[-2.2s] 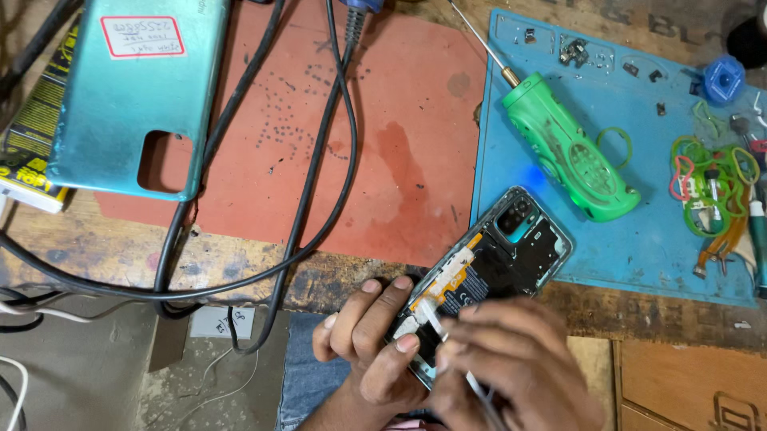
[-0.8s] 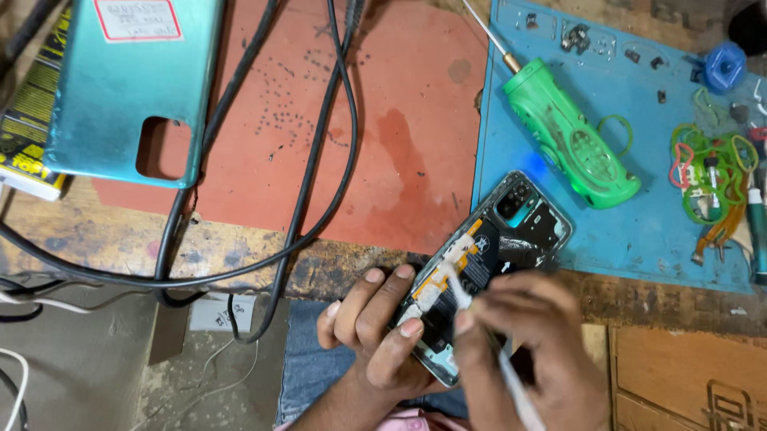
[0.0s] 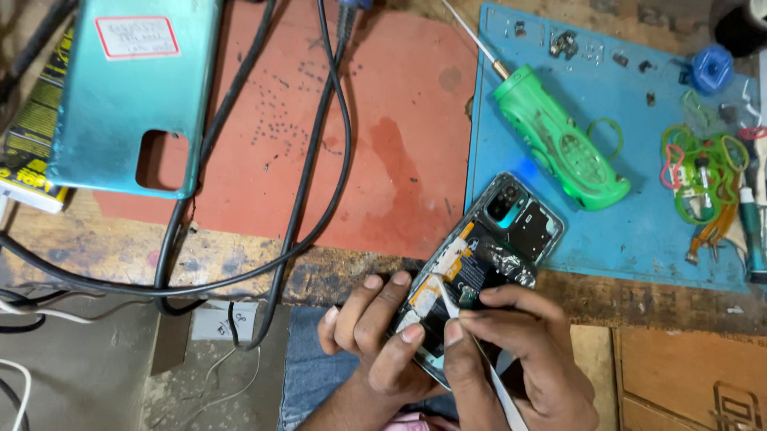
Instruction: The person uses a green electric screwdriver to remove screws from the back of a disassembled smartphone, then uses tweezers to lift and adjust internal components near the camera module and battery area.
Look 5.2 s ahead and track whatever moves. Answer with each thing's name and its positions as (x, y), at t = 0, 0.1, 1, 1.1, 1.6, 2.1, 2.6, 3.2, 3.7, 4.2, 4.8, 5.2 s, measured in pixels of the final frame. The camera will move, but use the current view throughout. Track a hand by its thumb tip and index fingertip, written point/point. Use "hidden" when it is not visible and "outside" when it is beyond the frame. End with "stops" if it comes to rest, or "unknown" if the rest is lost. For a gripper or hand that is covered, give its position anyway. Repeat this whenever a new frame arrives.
opened smartphone: (476, 273) (476, 265) (477, 218) (473, 222) (475, 222) (475, 215) (476, 214) (475, 209) (492, 229) (502, 242) (490, 214) (493, 219)
curved metal tweezers: (485, 362) (500, 346) (498, 291) (500, 304) (498, 296) (500, 266) (489, 336) (496, 369) (494, 359) (483, 307) (484, 322) (496, 338)
left hand: (452, 327)/(416, 319) (463, 325)/(424, 314) (474, 324)/(400, 281) (475, 322)/(402, 278) (478, 332)/(405, 282) (479, 330)/(406, 287) (464, 328)/(367, 307) (468, 340)/(365, 314) (468, 340)/(368, 319) (430, 330)/(369, 207) (419, 288)/(316, 138) (423, 286)/(318, 140)
right hand: (449, 304)/(465, 295) (458, 305)/(474, 289) (470, 260)/(480, 255) (464, 264)/(476, 257) (469, 251)/(480, 238) (471, 253)/(480, 248) (459, 300)/(468, 292) (460, 347)/(475, 338) (462, 350)/(474, 333) (451, 291)/(463, 273) (421, 252)/(437, 224) (444, 290)/(461, 272)

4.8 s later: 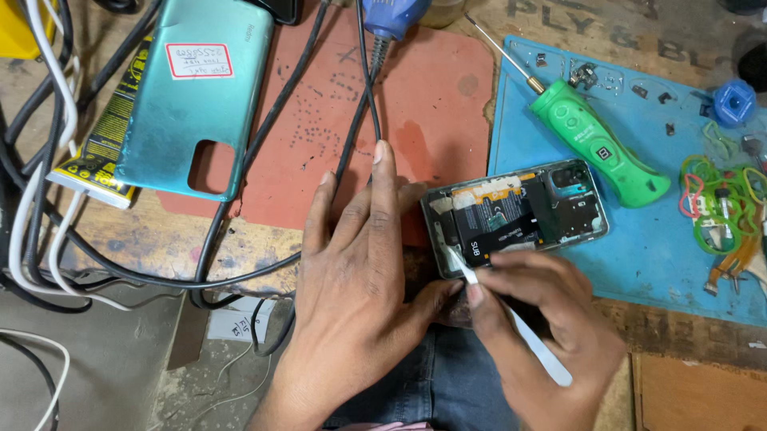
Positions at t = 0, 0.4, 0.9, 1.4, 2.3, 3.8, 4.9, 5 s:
opened smartphone: (515, 219) (519, 222) (529, 268) (562, 266) (521, 230) (534, 247) stops
curved metal tweezers: (509, 315) (520, 335) (510, 337) (571, 313) (531, 250) (573, 281) (580, 289) (562, 266)
left hand: (448, 288)/(370, 147) (451, 286)/(372, 149) (447, 304)/(402, 173) (472, 258)/(451, 156) (539, 328)/(518, 284) (491, 343)/(451, 207) (484, 343)/(452, 210) (488, 344)/(457, 212)
right hand: (452, 251)/(468, 225) (471, 289)/(487, 273) (483, 329)/(496, 316) (541, 284)/(551, 266) (495, 237)/(505, 215) (528, 270)/(540, 252) (538, 284)/(548, 264) (524, 275)/(533, 255)

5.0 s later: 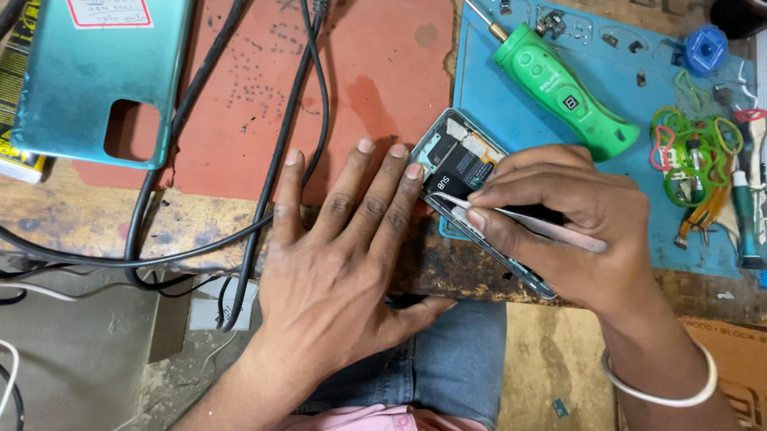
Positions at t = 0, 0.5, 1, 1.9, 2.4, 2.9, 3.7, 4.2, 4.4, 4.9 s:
opened smartphone: (500, 201) (499, 198) (502, 203) (522, 196) (524, 205) (529, 205) (524, 205) (517, 186) (516, 187) (514, 199)
curved metal tweezers: (525, 221) (576, 252) (548, 234) (596, 275) (592, 290) (596, 297) (561, 231) (607, 258) (578, 240) (595, 271)
left hand: (450, 310)/(410, 168) (444, 306)/(410, 163) (447, 309)/(413, 169) (455, 309)/(463, 215) (459, 309)/(455, 199) (465, 311)/(441, 193) (467, 304)/(416, 182) (465, 296)/(482, 179) (448, 253)/(479, 185) (448, 250)/(483, 191)
right hand: (487, 234)/(494, 211) (508, 233)/(514, 207) (488, 234)/(494, 210) (558, 271)/(570, 247) (548, 281)/(566, 258) (550, 289)/(570, 257) (519, 233)/(525, 217) (558, 256)/(563, 238) (534, 239)/(542, 222) (548, 258)/(555, 236)

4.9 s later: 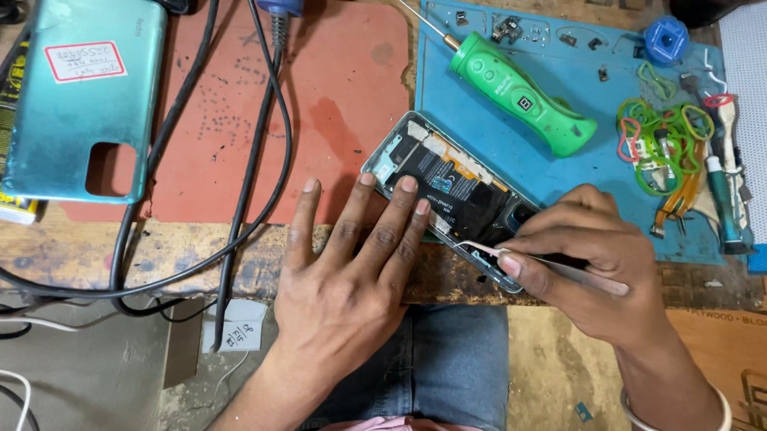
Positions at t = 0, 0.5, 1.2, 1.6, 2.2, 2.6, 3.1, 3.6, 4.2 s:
curved metal tweezers: (545, 265) (542, 270) (542, 273) (558, 313) (482, 308) (479, 244) (462, 235) (454, 231) (481, 252)
left hand: (400, 257)/(422, 197) (401, 266)/(430, 204) (403, 276)/(428, 205) (446, 325)/(446, 247) (421, 327)/(421, 309) (462, 315)/(416, 199) (409, 256)/(426, 198) stops
right hand: (499, 256)/(504, 233) (492, 271)/(497, 249) (515, 275)/(522, 260) (516, 307)/(526, 274) (495, 338)/(488, 285) (505, 262)/(504, 235) (485, 258)/(476, 233) (483, 254)/(469, 226) (505, 267)/(496, 243)

